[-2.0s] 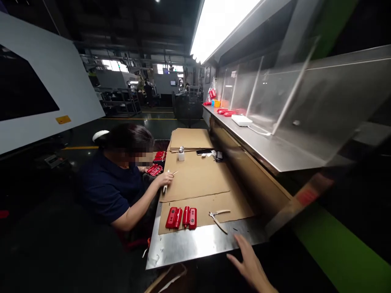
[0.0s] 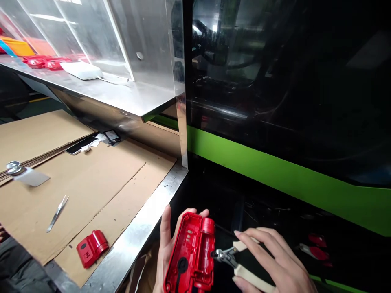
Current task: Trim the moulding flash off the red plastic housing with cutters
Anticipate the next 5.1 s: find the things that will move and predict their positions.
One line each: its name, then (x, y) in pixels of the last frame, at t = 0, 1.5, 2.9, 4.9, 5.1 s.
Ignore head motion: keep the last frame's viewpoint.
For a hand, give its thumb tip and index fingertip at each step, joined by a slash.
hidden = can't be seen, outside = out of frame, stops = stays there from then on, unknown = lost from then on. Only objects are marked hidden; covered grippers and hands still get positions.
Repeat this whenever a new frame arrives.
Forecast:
red plastic housing: (192, 254) hidden (205, 260) (207, 273) (208, 266)
cream-handled cutters: (238, 260) (232, 262) (228, 272) (214, 270) (221, 263)
right hand: (239, 269)/(240, 236) (234, 266)/(232, 241) (227, 289)/(226, 239) (212, 270)/(222, 254) (212, 284)/(224, 251)

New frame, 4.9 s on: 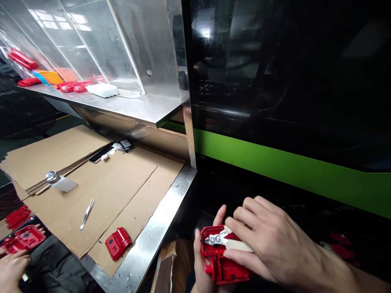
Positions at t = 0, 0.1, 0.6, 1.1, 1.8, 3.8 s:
red plastic housing: (222, 259) (223, 252) (226, 243) (223, 241) (220, 239) (202, 237)
cream-handled cutters: (227, 240) (232, 233) (245, 260) (254, 202) (243, 221) (248, 211)
left hand: (199, 224)/(223, 208) (193, 227)/(222, 207) (230, 284)/(224, 211) unknown
right hand: (226, 247)/(234, 234) (227, 258)/(235, 230) (231, 253)/(238, 258) (246, 205)/(249, 196) (238, 226)/(237, 210) (246, 215)/(244, 201)

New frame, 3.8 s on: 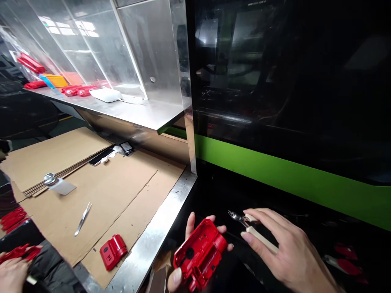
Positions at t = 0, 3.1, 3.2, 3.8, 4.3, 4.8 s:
red plastic housing: (113, 251) (107, 263) (111, 265) (152, 270) (195, 276) (190, 272)
cream-handled cutters: (249, 225) hidden hidden hidden (217, 269) (210, 265)
left hand: (177, 267)/(195, 220) (123, 279)/(112, 242) (123, 287)/(117, 241) unknown

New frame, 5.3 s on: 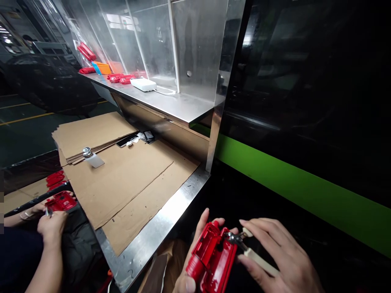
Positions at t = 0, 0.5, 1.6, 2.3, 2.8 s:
cream-handled cutters: (247, 246) (258, 243) (220, 275) (219, 270) (225, 270)
left hand: (195, 241)/(211, 213) (186, 229)/(215, 212) (189, 230)/(224, 219) (196, 228)/(229, 222) (195, 229)/(222, 220)
right hand: (245, 253)/(244, 226) (257, 247)/(256, 221) (220, 277)/(217, 252) (223, 271)/(216, 246) (224, 274)/(225, 253)

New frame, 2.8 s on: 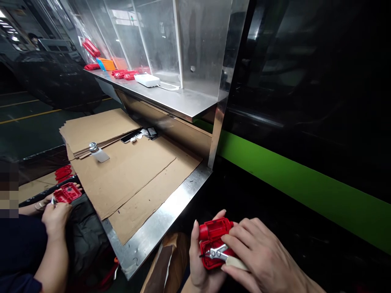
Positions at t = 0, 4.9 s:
red plastic housing: (216, 242) (192, 232)
cream-handled cutters: (225, 256) (269, 226)
left hand: (197, 219)/(223, 212) (112, 189)/(130, 175)
right hand: (225, 259)/(225, 242) (259, 224)/(261, 231)

